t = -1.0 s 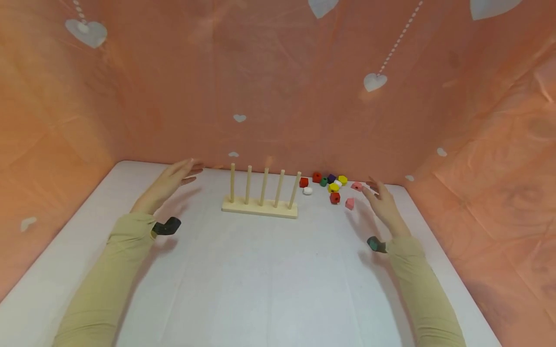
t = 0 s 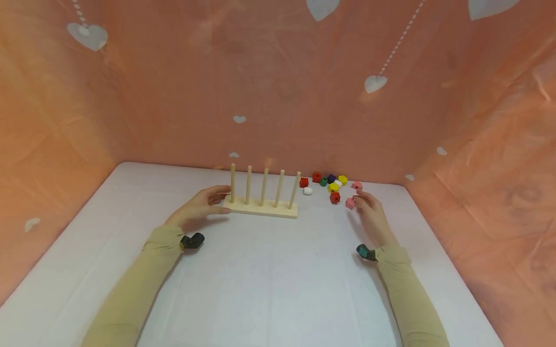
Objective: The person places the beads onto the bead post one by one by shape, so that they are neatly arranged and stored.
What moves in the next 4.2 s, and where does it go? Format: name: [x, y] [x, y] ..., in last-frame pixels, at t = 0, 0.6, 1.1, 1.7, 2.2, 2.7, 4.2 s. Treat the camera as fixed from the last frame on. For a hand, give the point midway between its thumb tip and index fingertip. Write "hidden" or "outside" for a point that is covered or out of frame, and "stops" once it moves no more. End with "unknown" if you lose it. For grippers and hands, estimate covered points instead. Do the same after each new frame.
pink square bead: [350, 203] [350, 204] [349, 204] [349, 203] [350, 204] [353, 191] [235, 161]
right hand: [354, 195] [347, 200] [343, 200] [345, 201] [344, 202] [349, 189] [230, 162]

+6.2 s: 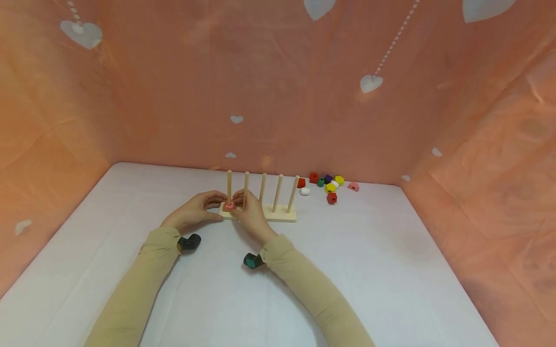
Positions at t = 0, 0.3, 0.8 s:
right hand: [228, 204] [230, 203] [254, 208]

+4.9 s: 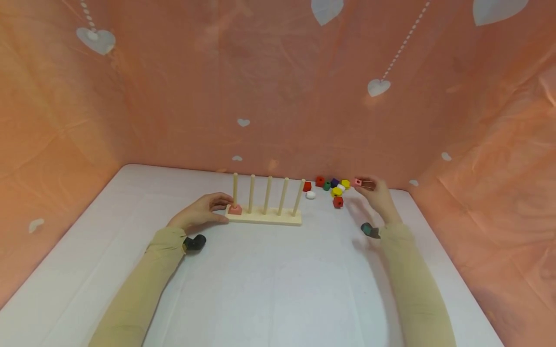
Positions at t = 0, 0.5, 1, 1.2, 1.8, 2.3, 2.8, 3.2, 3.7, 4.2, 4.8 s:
pink square bead: [357, 182] [337, 167] [297, 157] [275, 157] [236, 168] [235, 170] [235, 177] [235, 181] [235, 205] stops
right hand: [352, 183] [335, 168] [294, 159] [273, 158] [233, 167] [231, 169] [230, 176] [232, 181] [232, 204] [232, 204] [245, 206]

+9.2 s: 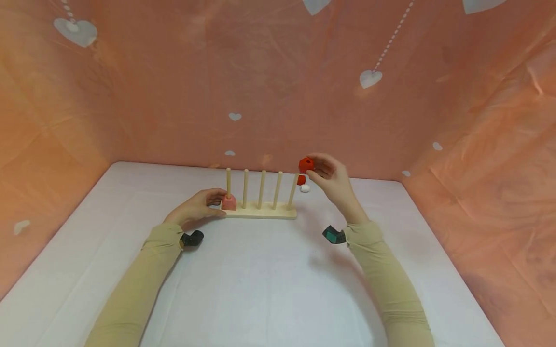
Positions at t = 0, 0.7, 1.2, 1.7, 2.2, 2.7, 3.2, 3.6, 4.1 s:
red faceted bead: [307, 165] [252, 161] [243, 163] [245, 169] [246, 181] [245, 196] [244, 203] stops
right hand: [303, 165] [250, 160] [239, 163] [243, 167] [246, 179] [244, 195] [246, 202] [253, 201] [268, 202]

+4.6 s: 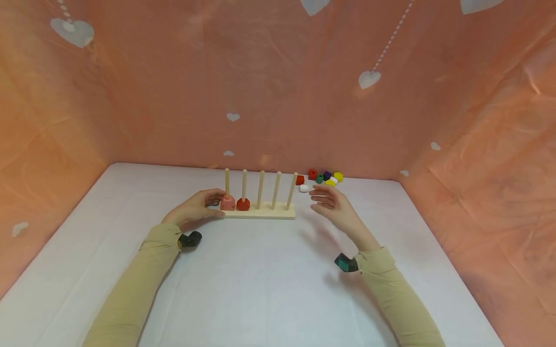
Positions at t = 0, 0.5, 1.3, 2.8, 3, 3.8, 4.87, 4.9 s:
yellow faceted bead: [329, 183] [329, 183] [329, 185] hidden [327, 191] [305, 153] [244, 165] [244, 166]
right hand: [308, 196] [335, 189] [329, 182] unknown

